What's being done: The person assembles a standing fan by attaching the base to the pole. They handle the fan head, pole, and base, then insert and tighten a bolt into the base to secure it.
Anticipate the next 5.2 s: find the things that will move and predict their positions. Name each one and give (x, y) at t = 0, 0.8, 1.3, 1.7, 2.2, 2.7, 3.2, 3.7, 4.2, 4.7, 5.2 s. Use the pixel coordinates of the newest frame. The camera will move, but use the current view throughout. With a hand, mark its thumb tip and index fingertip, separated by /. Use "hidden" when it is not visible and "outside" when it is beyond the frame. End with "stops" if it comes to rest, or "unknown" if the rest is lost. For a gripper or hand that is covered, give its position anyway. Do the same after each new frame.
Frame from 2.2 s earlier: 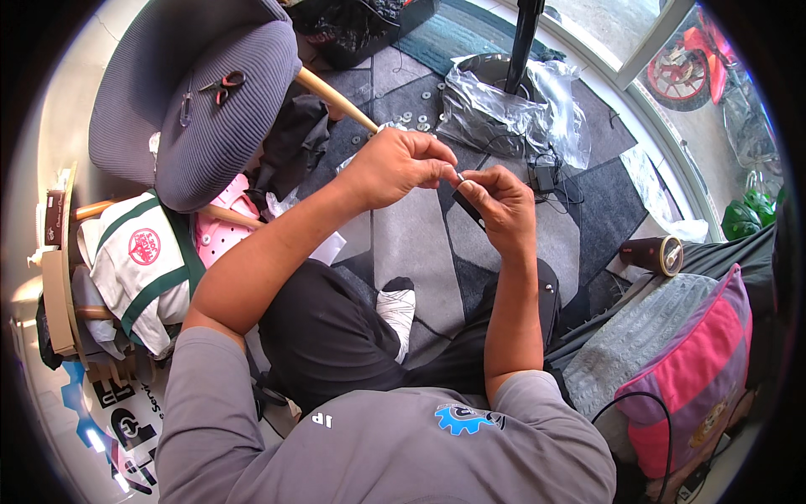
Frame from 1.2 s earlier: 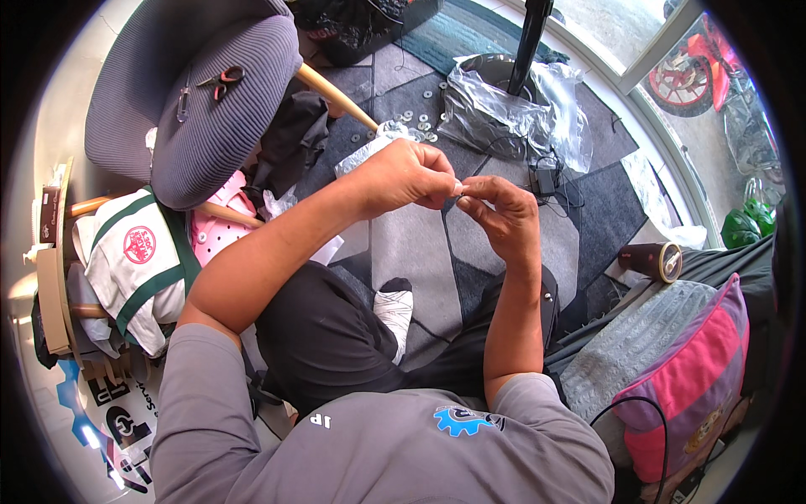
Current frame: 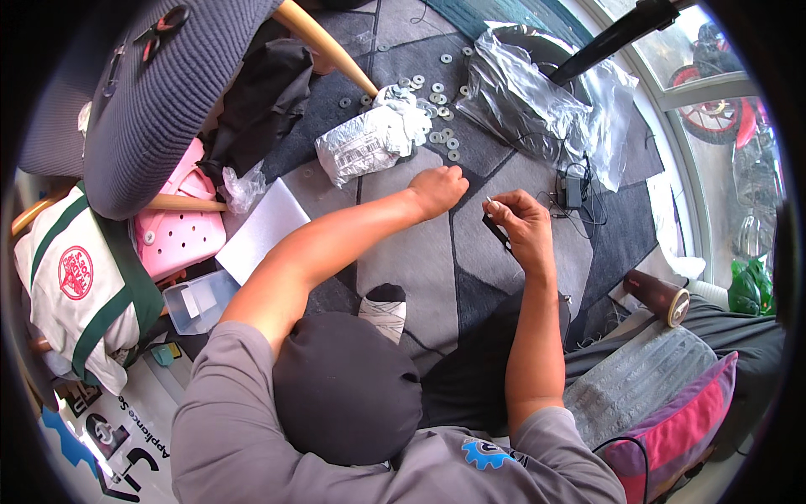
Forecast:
black metal bracket: (502, 238) (506, 251) (507, 258) (510, 261) (507, 263) (506, 262) (503, 264) (515, 264) (682, 289) (733, 440) (682, 461)
left hand: (455, 189)/(454, 190) (479, 212)/(483, 210) (476, 223)/(477, 216) (480, 224)/(482, 217) (478, 221)/(480, 211) (477, 222)/(478, 220) (476, 224)/(481, 218) (508, 225)/(513, 217) (746, 217)/(775, 216) unknown
right hand: (489, 203)/(491, 205) (492, 209)/(491, 210) (488, 221)/(489, 224) (490, 222)/(491, 224) (487, 224)/(487, 226) (486, 225)/(487, 226) (490, 224)/(491, 227) (513, 222)/(513, 222) (731, 209)/(712, 181) unknown

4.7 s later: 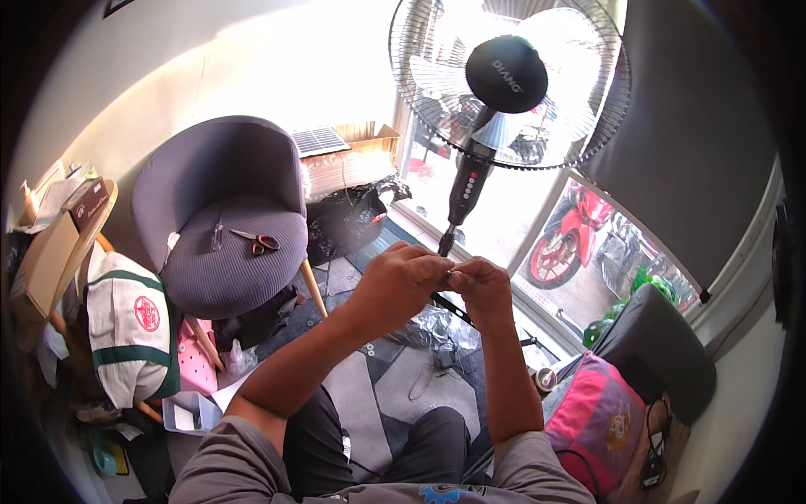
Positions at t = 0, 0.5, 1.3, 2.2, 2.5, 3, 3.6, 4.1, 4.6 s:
black metal bracket: (462, 315) (462, 340) (540, 347) (458, 334) stops
small metal nut: hidden hidden hidden (431, 315) (433, 319) (437, 317) (440, 311) (442, 306) (447, 306)
left hand: (439, 274)/(450, 266) (433, 300)/(438, 295) (426, 308)/(431, 294) (426, 323)/(423, 302) (430, 322)/(430, 308) (432, 326)/(434, 308) (431, 316)/(435, 296) (429, 311)/(431, 289) (435, 313)/(438, 296)
right hand: (452, 275)/(450, 275) (447, 299)/(443, 301) (438, 312)/(439, 306) (436, 319)/(438, 310) (438, 320)/(438, 312) (441, 318)/(441, 309) (446, 313)/(445, 306) (447, 310)/(448, 305) (452, 309)/(452, 304)

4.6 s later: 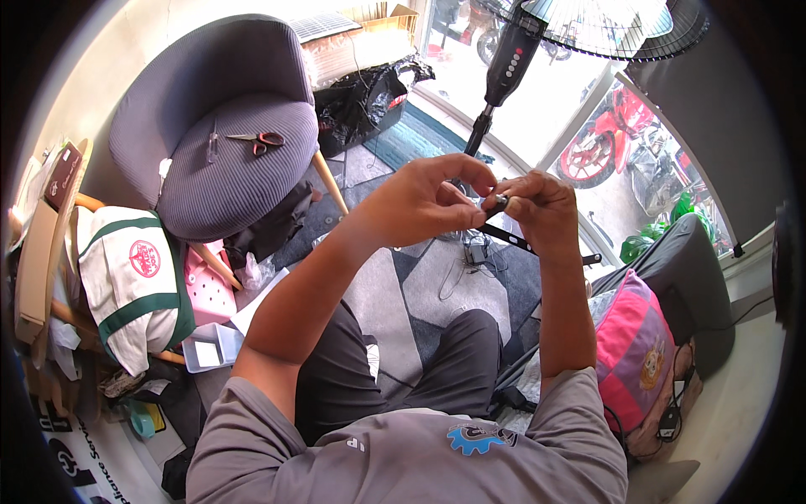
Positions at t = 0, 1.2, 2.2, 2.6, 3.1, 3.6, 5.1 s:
black metal bracket: (516, 241) (509, 238) hidden hidden (461, 220) (464, 226) (206, 140)
left hand: (488, 209)/(489, 188) (491, 204)/(492, 191) (483, 199)/(481, 187) (470, 188)/(463, 183) (467, 192)/(462, 181) (461, 202)/(461, 196) (195, 127)/(192, 139)
right hand: (508, 206)/(506, 198) (497, 198)/(498, 194) (487, 215)/(492, 190) (433, 229)/(472, 180) (450, 240)/(470, 191) (456, 250)/(472, 203) (475, 267)/(477, 260)

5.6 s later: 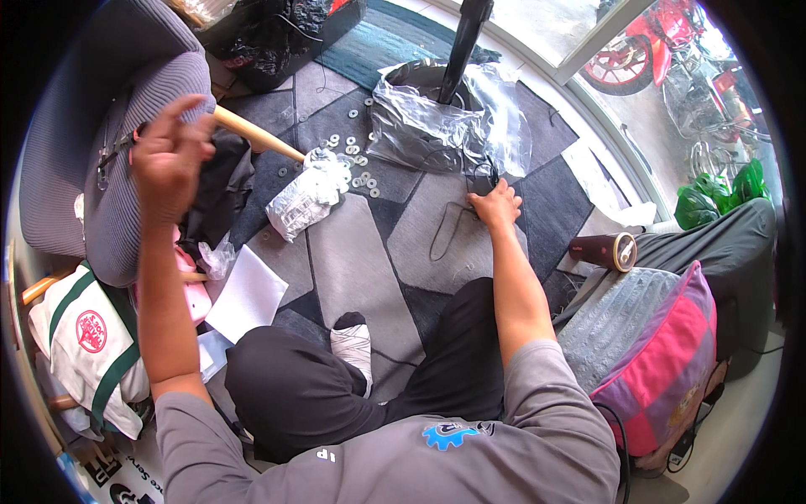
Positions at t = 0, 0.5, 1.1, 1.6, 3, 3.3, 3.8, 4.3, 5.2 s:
black power adapter with cord: (482, 184) (576, 217) (635, 133) (450, 122) (93, 184) stops
thin black cable: (443, 233) hidden hidden hidden (226, 235) hidden (337, 186) (239, 33) hidden
left hand: (204, 120)/(203, 100) (417, 241)/(420, 201) (432, 159)/(441, 135) (490, 95)/(474, 61) (423, 216)/(429, 94) (348, 185)/(365, 179) (360, 201)/(368, 169) (251, 36)/(277, 22) (369, 227)/(359, 217)
right hand: (471, 198)/(506, 182) (583, 221)/(568, 184) (618, 146)/(605, 103) (528, 138)/(539, 85) (465, 25)/(455, 22) unknown

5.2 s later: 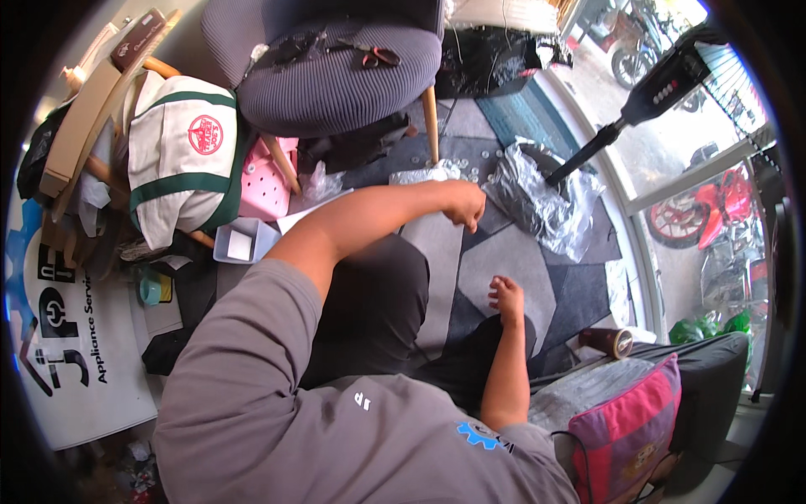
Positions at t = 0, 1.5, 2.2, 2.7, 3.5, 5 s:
black standing fan: (649, 98) (649, 98) (594, 99) (577, 73) (616, 109) (628, 152)
large clear plastic bag: (548, 204) (553, 211) (527, 219) (518, 230) (514, 234) (501, 265)
left hand: (472, 229)/(466, 221) (632, 139)/(625, 126) (577, 83)/(563, 84) (590, 80)/(582, 86) (583, 56)/(578, 61) (593, 184)/(588, 178)
right hand: (495, 279)/(491, 278) (576, 246)/(583, 252) (585, 182)/(577, 187) (561, 275)/(554, 285) (582, 232)/(569, 218) (539, 258)/(533, 266)

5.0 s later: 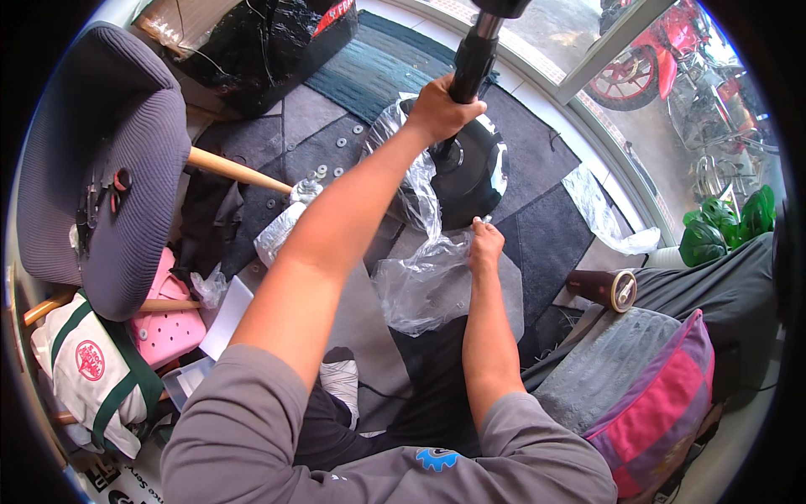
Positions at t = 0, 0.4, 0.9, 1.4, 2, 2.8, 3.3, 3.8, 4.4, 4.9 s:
black standing fan: (479, 50) (518, 46) (556, 57) (601, 77) (602, 61) (588, 46) (536, 21) (523, 11) outside outside
large clear plastic bag: (431, 258) (437, 246) (430, 221) (440, 228) (453, 238) (462, 268) (469, 272) (470, 283) (392, 235) (392, 235)
left hand: (488, 107)/(476, 101) (504, 108)/(488, 94) (401, 133)/(409, 122) (384, 141)/(391, 154) (377, 179)/(392, 186) (426, 226)/(426, 236) (481, 288)/(477, 283) (478, 301)/(478, 289) unknown
right hand: (476, 217)/(473, 230) (486, 123)/(527, 106) (515, 78)/(520, 81) (563, 86)/(561, 88) (537, 94)/(541, 95) (522, 75)/(520, 80) (481, 69)/(488, 76) (461, 77)/(479, 79) (451, 221)/(468, 213) (434, 206)/(441, 215)

